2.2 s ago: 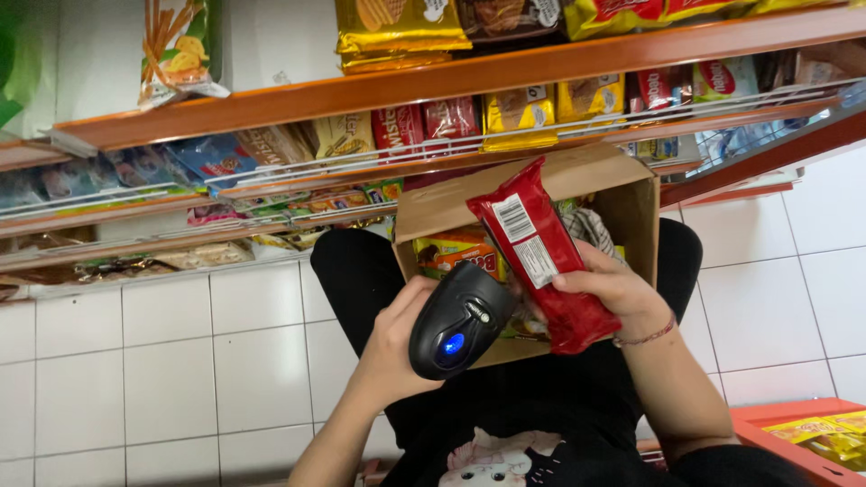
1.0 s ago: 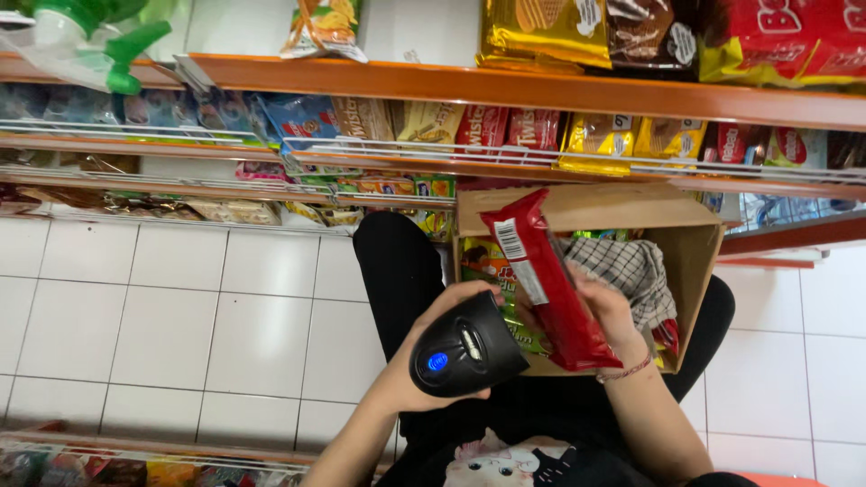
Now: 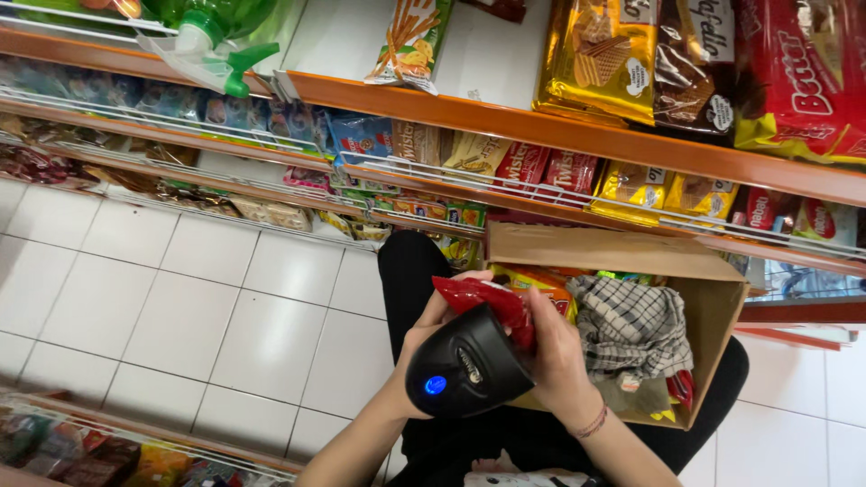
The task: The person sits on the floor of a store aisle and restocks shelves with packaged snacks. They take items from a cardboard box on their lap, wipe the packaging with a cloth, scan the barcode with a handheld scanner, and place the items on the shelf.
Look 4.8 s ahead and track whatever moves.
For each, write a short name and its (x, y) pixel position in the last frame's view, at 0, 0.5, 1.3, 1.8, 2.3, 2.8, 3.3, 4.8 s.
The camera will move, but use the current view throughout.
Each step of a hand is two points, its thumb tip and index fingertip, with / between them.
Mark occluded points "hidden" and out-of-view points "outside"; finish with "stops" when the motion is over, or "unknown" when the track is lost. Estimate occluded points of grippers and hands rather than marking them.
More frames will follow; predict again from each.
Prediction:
black handheld barcode scanner: (467, 364) (385, 319) (282, 263) (235, 176) (251, 116) (285, 88) (318, 97) (529, 347)
red Zyluc stick snack pack: (494, 300) (457, 275) (350, 104) (310, 60) (312, 17) (330, 0) (339, 7) hidden
left hand: (494, 369)/(500, 322) (440, 356)/(404, 253) (360, 276)/(307, 205) (312, 213)/(263, 140) (316, 164)/(304, 118) (332, 145)/(324, 100) (350, 151)/(336, 98) (529, 357)/(522, 338)
right hand: (508, 332)/(532, 288) (477, 336)/(488, 276) (351, 196)/(375, 121) (309, 133)/(330, 98) (336, 104)/(331, 66) (379, 91)/(370, 52) (398, 102)/(393, 86) (673, 373)/(682, 359)

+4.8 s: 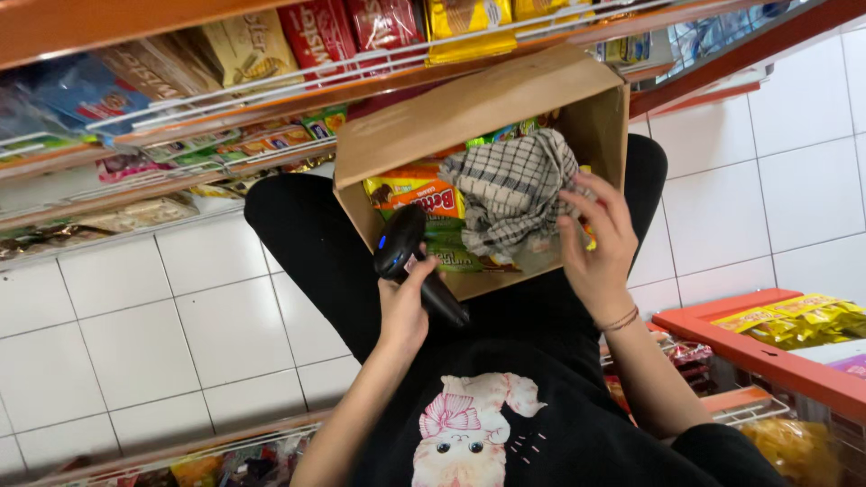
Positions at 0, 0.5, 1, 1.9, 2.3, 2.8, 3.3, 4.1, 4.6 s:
black handheld barcode scanner: (413, 260) (433, 269) (439, 254) (428, 257) (437, 259) (420, 269) stops
red Zyluc stick snack pack: hidden hidden (591, 216) (705, 186) (671, 224) (669, 226) (684, 235) (625, 245) (556, 214)
olive green cloth: (539, 253) (539, 253) (539, 253) (539, 253) (539, 253) (539, 253) (557, 233) (583, 246) (574, 278)
black and white checkered cloth: (511, 188) (511, 188) (511, 188) (511, 188) (511, 188) (511, 188) (526, 175) (494, 271) (494, 271)
left hand: (433, 262)/(421, 246) (434, 262)/(424, 264) (439, 241)/(429, 254) (434, 247)/(429, 246) (440, 254)/(429, 258) (495, 319)/(487, 305) (546, 256)/(562, 211) (564, 272)/(571, 243) (585, 335)/(578, 270)
right hand: (562, 215)/(563, 197) (586, 205)/(587, 188) (579, 219)/(591, 179) (701, 239)/(703, 192) (692, 260)/(640, 206) (707, 238)/(663, 193) (722, 239)/(674, 220) (668, 251)/(657, 207) (555, 288)/(536, 240)

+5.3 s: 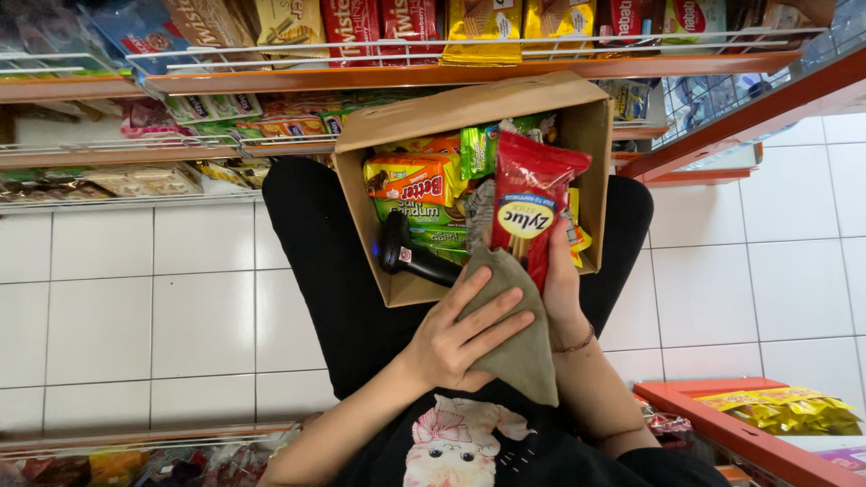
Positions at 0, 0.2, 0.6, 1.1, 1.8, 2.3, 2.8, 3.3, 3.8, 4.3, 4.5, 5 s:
red Zyluc stick snack pack: (528, 223) (542, 217) (481, 285) (476, 288) (504, 221) (550, 200) (651, 200) (674, 230) (649, 227) (598, 212) (603, 231) (650, 185)
olive green cloth: (511, 322) (472, 304) (389, 198) (386, 200) (369, 193) (516, 248) (472, 267) (410, 202) stops
black and white checkered cloth: (480, 210) (480, 210) (480, 210) (480, 210) (480, 210) (480, 210) (480, 210) (480, 210) (637, 205) (651, 185) (648, 163) (574, 255)
left hand: (501, 365)/(524, 316) (455, 342)/(476, 292) (425, 243)/(417, 212) (430, 229)/(419, 210) (355, 264)/(376, 171) (511, 292)/(542, 243) (447, 296)/(479, 256) (516, 251)/(505, 182) (565, 305)/(559, 271) (600, 300)/(606, 253) (591, 270)/(596, 225) (538, 316)/(552, 295)
right hand: (568, 224)/(506, 216) (591, 208)/(520, 198) (475, 286)/(467, 246) (469, 292)/(452, 251) (510, 242)/(508, 182) (552, 227)/(515, 201) (715, 200)/(666, 165) (748, 230)/(696, 195) (674, 247)/(641, 214) (597, 257)/(581, 218) (602, 247)/(562, 215) (712, 179)/(651, 141)

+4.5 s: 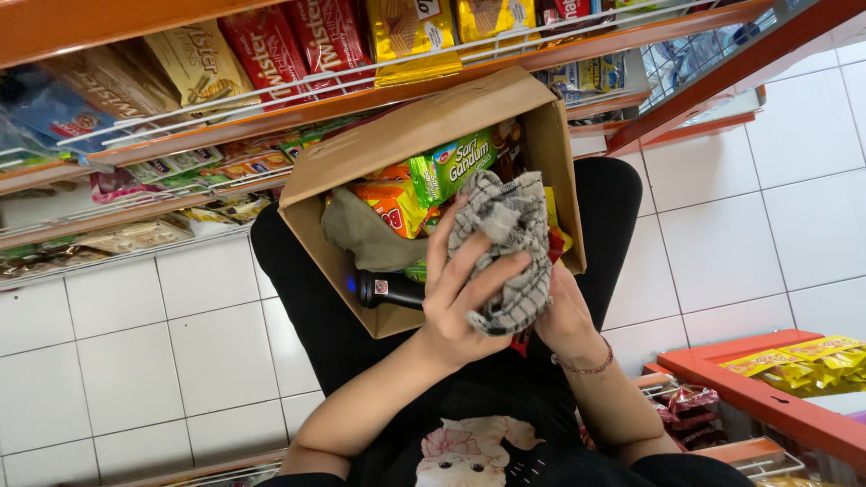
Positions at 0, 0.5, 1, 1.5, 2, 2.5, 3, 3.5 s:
black handheld barcode scanner: (386, 289) (386, 289) (386, 289) (386, 289) (386, 289) (386, 289) (376, 306) (302, 354)
red Zyluc stick snack pack: (552, 249) (586, 201) (495, 298) (571, 231) (646, 283) (561, 263) (467, 295) (448, 278)
olive green cloth: (368, 233) (368, 233) (368, 233) (368, 233) (368, 233) (368, 233) (368, 233) (302, 269)
black and white checkered cloth: (505, 250) (493, 309) (411, 265) (490, 287) (454, 242) (437, 247) stops
left hand: (532, 304)/(525, 261) (500, 344)/(508, 325) (453, 342)/(412, 264) (504, 329)/(508, 308) (513, 295)/(510, 243) (405, 324)/(403, 312) (399, 296)/(400, 294) (368, 370)/(354, 334)
right hand: (550, 268)/(509, 235) (647, 189)/(580, 152) (529, 304)/(497, 244) (593, 257)/(542, 208) (734, 288)/(685, 240) (601, 282)/(562, 234) (494, 280)/(454, 254) (443, 269)/(433, 227)

